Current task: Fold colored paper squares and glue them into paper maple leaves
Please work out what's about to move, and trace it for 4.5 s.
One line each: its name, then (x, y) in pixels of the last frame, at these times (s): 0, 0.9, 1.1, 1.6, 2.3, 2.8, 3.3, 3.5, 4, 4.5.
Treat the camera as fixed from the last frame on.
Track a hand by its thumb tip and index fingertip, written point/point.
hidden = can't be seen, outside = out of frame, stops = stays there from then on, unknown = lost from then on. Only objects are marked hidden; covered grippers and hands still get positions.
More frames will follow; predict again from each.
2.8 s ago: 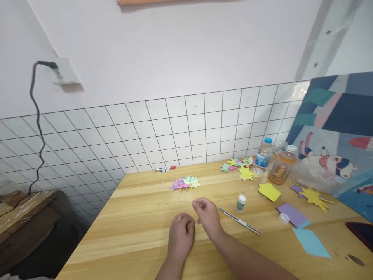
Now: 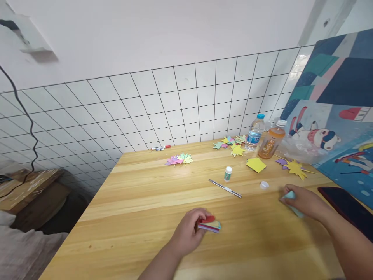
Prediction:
stack of colored paper squares: (209, 225) (206, 216) (206, 215) (200, 212) (198, 209) (197, 207) stops
left hand: (205, 228)/(209, 220) (206, 220)/(204, 199) (205, 217)/(207, 208) (202, 217)/(201, 209) (198, 214)/(196, 203) (197, 213)/(196, 202) (196, 211)/(194, 198) (197, 213)/(198, 197) (194, 208)/(199, 202) (195, 208)/(199, 203)
right hand: (279, 200)/(283, 198) (205, 209)/(199, 209) (208, 217)/(200, 209) (210, 224)/(213, 194) (203, 212)/(205, 189) (204, 214)/(203, 193) (206, 212)/(200, 196) (205, 212)/(196, 200) (204, 216)/(194, 198) (204, 216)/(194, 198)

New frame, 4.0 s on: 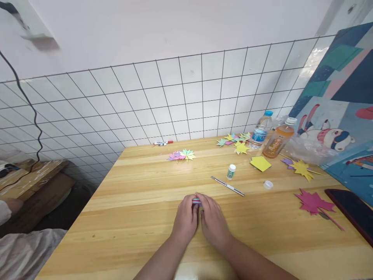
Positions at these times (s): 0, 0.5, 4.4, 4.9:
large magenta paper maple leaf: (313, 202) (313, 202) (283, 167) (301, 164)
right hand: (206, 212)/(196, 194) (205, 212)/(196, 195) (282, 180)/(281, 181) (293, 180)/(294, 182)

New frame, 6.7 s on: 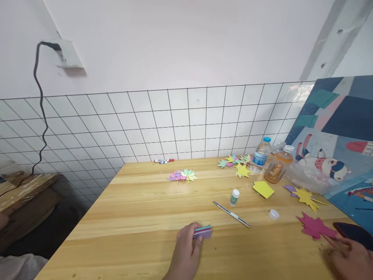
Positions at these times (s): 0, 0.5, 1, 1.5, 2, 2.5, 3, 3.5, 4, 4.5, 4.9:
left hand: (201, 235)/(202, 229) (201, 235)/(202, 230) (201, 235)/(202, 227) stops

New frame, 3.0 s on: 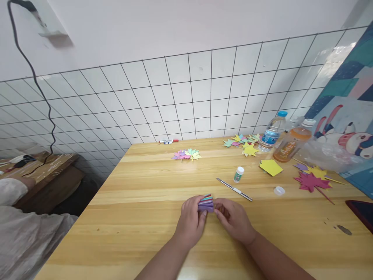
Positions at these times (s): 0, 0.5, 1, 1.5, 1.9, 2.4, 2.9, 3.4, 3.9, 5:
right hand: (217, 211)/(213, 206) (220, 220)/(214, 203) (219, 221)/(214, 202) (223, 224)/(214, 204) (223, 225)/(214, 203) (224, 227)/(214, 202) (223, 228)/(214, 202) (221, 228)/(213, 206) (222, 229)/(211, 211) (218, 212)/(211, 211)

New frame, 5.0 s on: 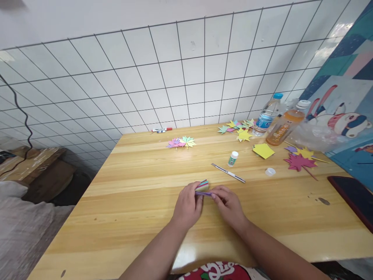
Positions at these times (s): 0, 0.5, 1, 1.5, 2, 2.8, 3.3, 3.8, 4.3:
purple paper square: hidden hidden hidden hidden (206, 197) (219, 176) stops
pale yellow paper square: hidden hidden hidden hidden hidden (198, 188) (197, 188) (198, 190) (206, 185)
left hand: (201, 196)/(202, 183) (201, 197)/(206, 190) (200, 197)/(207, 192) (200, 196)/(205, 190) (200, 196)/(205, 194) (192, 192)/(195, 184) (194, 192)/(197, 186) stops
right hand: (213, 194)/(206, 194) (213, 192)/(207, 193) (211, 187)/(210, 190) (212, 196)/(210, 183) (212, 194)/(209, 196) (217, 179)/(211, 174) (207, 196)/(202, 183) (207, 195)/(202, 188) (218, 185)/(215, 185)

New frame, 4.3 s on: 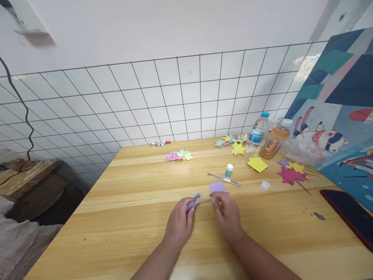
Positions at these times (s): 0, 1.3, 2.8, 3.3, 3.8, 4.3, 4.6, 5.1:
right hand: (215, 199)/(212, 199) (213, 210)/(202, 199) (215, 214)/(201, 202) (204, 215)/(202, 198) (209, 210)/(201, 200) (208, 210)/(201, 201) (212, 221)/(201, 205) (208, 219)/(205, 198)

